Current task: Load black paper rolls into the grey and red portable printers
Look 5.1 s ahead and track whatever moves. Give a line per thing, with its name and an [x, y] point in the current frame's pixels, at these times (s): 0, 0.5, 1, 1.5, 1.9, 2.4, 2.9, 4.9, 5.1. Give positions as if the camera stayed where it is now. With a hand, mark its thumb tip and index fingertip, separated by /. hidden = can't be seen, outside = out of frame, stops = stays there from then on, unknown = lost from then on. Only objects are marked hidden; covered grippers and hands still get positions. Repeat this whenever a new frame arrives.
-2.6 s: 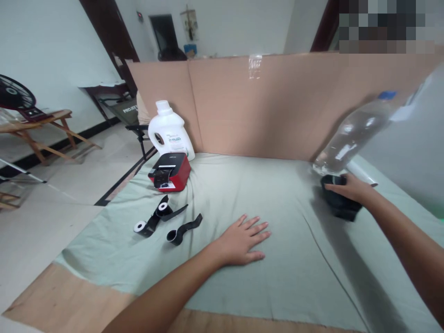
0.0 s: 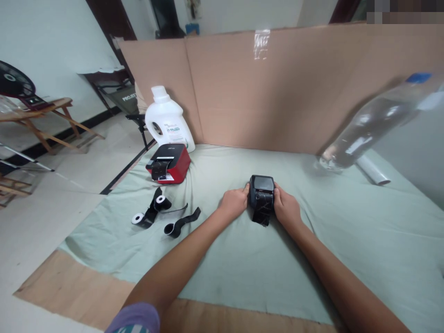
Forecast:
left hand: [244, 196]/[249, 184] [245, 196]/[249, 184] [244, 195]/[249, 184] [245, 193]/[249, 177] [243, 197]/[250, 176] [243, 195]/[249, 175] [247, 190]/[250, 167] [247, 205]/[252, 185] [247, 205]/[252, 185]

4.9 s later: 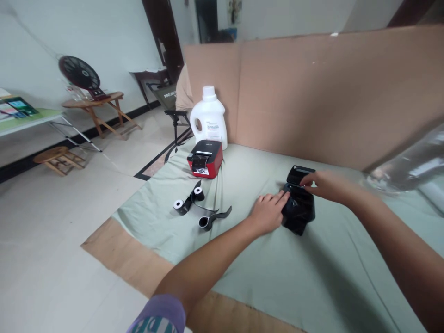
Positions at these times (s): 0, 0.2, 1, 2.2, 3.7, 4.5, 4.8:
grey portable printer: [299, 201] [298, 201] [300, 203] [300, 199] [304, 183] [304, 204] [302, 204]
black paper roll: [180, 207] [180, 207] [180, 207] [180, 207] [254, 168] [299, 193] [299, 190]
black paper roll: [298, 192] [298, 190] [299, 170] [202, 172] [157, 231] stops
left hand: [281, 213]/[288, 193] [281, 213]/[288, 193] [282, 213]/[288, 196] [289, 216]/[289, 193] [277, 205]/[280, 200] [286, 212]/[293, 191] [286, 217]/[298, 207]

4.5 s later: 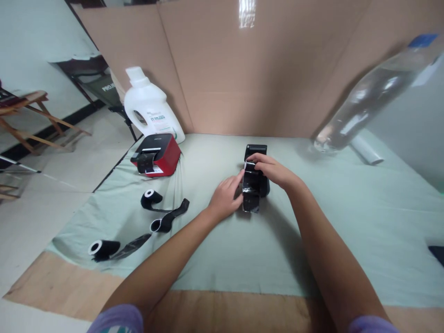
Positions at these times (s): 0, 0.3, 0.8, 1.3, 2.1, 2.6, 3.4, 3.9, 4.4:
left hand: [243, 191]/[246, 170] [246, 196]/[254, 184] [248, 197]/[257, 188] [247, 198]/[256, 188] [251, 198]/[260, 189] [251, 199]/[260, 191] [252, 202]/[260, 196] [249, 197]/[258, 186] [248, 175]/[246, 162]
right hand: [256, 168]/[247, 164] [259, 166]/[249, 159] [257, 165]/[248, 160] [254, 168]/[245, 166] [261, 156]/[257, 144] [261, 161]/[260, 155] [262, 172]/[257, 163] [261, 175]/[256, 164] [263, 175]/[256, 159]

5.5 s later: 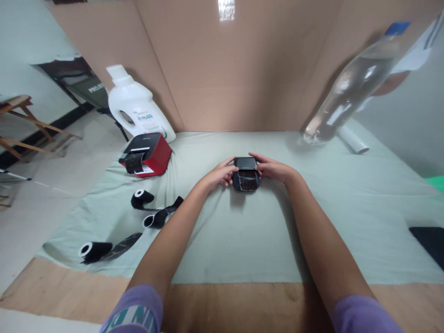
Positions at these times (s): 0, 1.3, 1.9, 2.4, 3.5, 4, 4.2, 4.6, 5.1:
grey portable printer: [246, 174] [244, 174] [336, 163] [338, 161] [343, 162] stops
red portable printer: [147, 154] [147, 154] [147, 154] [147, 154] [147, 154] [150, 154] [147, 156] [209, 138] [244, 176]
left hand: [238, 169]/[234, 158] [234, 171]/[235, 161] [239, 174]/[242, 170] [239, 174]/[242, 170] [174, 138]/[179, 140] [133, 152]/[138, 151] [132, 155]/[135, 151] [189, 139]/[189, 130] [229, 181]/[223, 165]
right hand: [255, 169]/[248, 154] [230, 176]/[244, 159] [325, 163]/[338, 145] [327, 159]/[341, 148] [208, 174]/[208, 158] [149, 174]/[164, 147] [150, 175]/[160, 147] [202, 169]/[218, 128] [241, 200]/[252, 169]

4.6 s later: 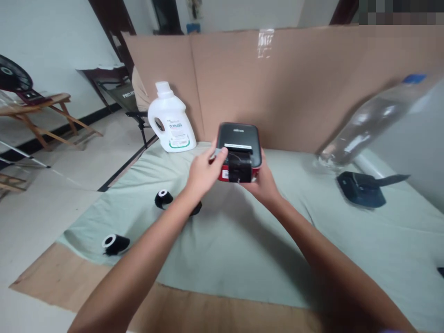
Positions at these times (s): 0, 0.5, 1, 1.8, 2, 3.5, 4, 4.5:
red portable printer: [239, 152] [264, 191] stops
left hand: [224, 150]/[222, 142] [251, 194]/[244, 177] [252, 202]/[242, 180] [246, 196]/[241, 194] [246, 191]/[239, 196] [250, 193]/[238, 196] stops
right hand: [231, 179]/[249, 144] [262, 213]/[274, 185] [261, 215]/[276, 185] [262, 215]/[276, 185] [261, 215]/[272, 186] unknown

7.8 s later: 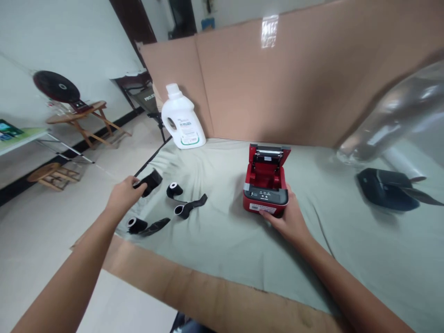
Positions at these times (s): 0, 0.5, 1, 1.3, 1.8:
black paper roll: [174, 190] [174, 190] [174, 189] [216, 174] [254, 164]
black paper roll: [142, 186] [152, 199] [149, 200] stops
left hand: [148, 183]/[140, 185] [158, 197]/[149, 194] [170, 189]/[175, 185] [203, 182]/[201, 178] [254, 183]/[256, 175]

